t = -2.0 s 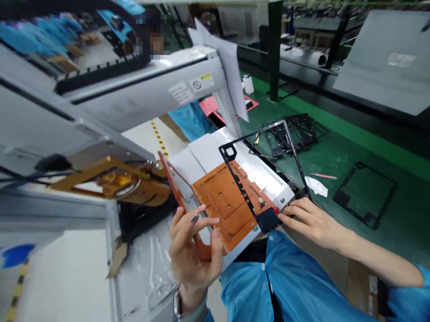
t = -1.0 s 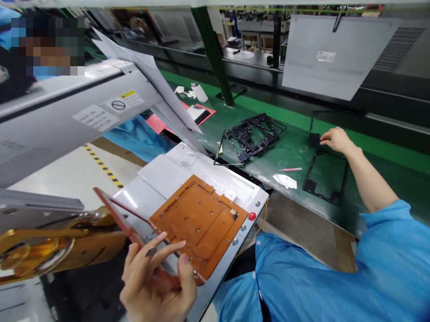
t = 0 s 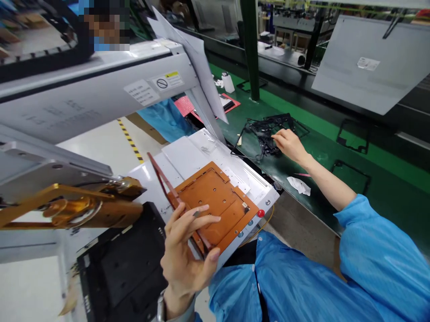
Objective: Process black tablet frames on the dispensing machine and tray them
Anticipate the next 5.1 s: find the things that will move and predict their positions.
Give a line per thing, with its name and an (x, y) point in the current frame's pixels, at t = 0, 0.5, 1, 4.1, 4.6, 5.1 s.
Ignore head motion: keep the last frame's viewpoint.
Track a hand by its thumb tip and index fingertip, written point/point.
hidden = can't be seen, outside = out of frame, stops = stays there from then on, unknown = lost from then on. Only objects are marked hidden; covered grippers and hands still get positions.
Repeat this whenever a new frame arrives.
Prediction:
orange hinged fixture lid: (178, 204) (164, 196) (159, 198) (206, 206) stops
black tablet frame: (259, 140) (251, 169) (245, 187) (208, 205) stops
left hand: (218, 239)/(197, 216) (191, 189)/(169, 190) (181, 195)/(149, 198) (212, 302)/(210, 289) outside outside
right hand: (275, 139)/(272, 140) (284, 191)/(284, 192) (278, 219)/(275, 219) unknown

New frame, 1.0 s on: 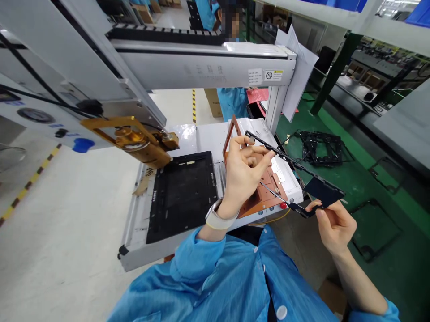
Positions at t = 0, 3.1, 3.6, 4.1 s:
orange hinged fixture lid: (232, 152) (255, 175) stops
black tablet frame: (293, 174) (254, 175) stops
left hand: (277, 152)/(251, 145) (237, 242)/(240, 232) (107, 220)/(110, 222) (114, 220)/(105, 237)

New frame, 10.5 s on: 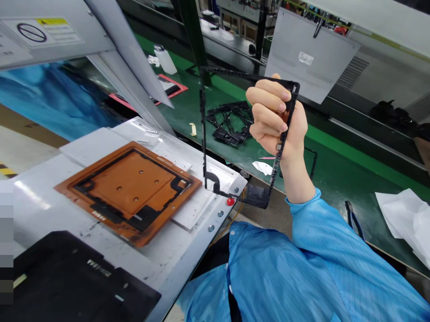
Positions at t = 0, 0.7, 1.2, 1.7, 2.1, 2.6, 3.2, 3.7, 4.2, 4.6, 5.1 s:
black hinged fixture lid: (74, 284) outside hidden hidden hidden hidden hidden hidden hidden hidden hidden
black tablet frame: (245, 137) hidden hidden hidden hidden (275, 144) stops
black tablet frame: hidden outside outside outside outside outside hidden outside (65, 296) hidden hidden

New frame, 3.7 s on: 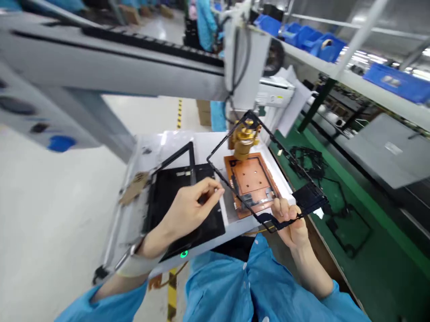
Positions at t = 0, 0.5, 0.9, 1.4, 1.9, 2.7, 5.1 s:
black hinged fixture lid: (171, 188) (225, 202) stops
black tablet frame: (265, 172) (289, 188) (286, 188) (287, 188) (286, 190) (289, 191) (373, 193)
left hand: (222, 191)/(220, 196) (240, 187)/(235, 192) (294, 177)/(288, 183) (297, 175)/(283, 182) (298, 175)/(281, 185) (294, 178)/(282, 187) unknown
right hand: (298, 225)/(287, 225) (317, 241)/(299, 240) (313, 244)/(296, 242) (310, 245)/(294, 245) (307, 246)/(292, 245) (299, 261)/(291, 250) (335, 214)/(334, 215)

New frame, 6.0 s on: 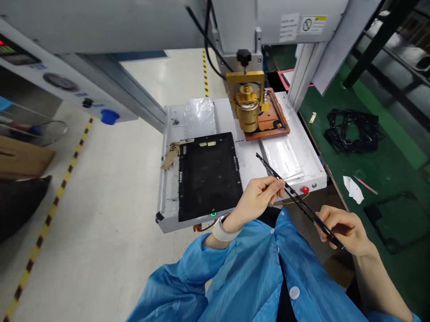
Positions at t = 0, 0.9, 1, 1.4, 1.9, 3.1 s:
black hinged fixture lid: (209, 175) (165, 160) (152, 158) (141, 159) (208, 175) (208, 175)
black tablet frame: (299, 200) (242, 167) (213, 165) (201, 174) (208, 175) (208, 175)
left hand: (289, 179)/(281, 199) (185, 167)/(184, 140) (145, 179)/(142, 145) (129, 223)/(118, 190) (244, 195)/(256, 191) (261, 207)/(257, 200)
right hand: (330, 244)/(326, 239) (250, 214)/(237, 209) (229, 207)/(219, 206) (207, 213)/(204, 201) (261, 211)/(252, 205) (267, 204)/(265, 204)

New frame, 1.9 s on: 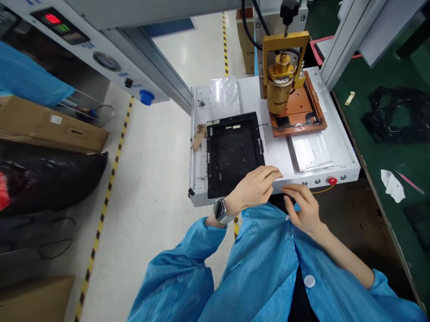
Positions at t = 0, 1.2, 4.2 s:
left hand: (270, 181)/(283, 177) (289, 194)/(283, 187) (348, 212)/(329, 220)
right hand: (286, 199)/(278, 191) (296, 192)/(293, 192) (305, 187)/(298, 200)

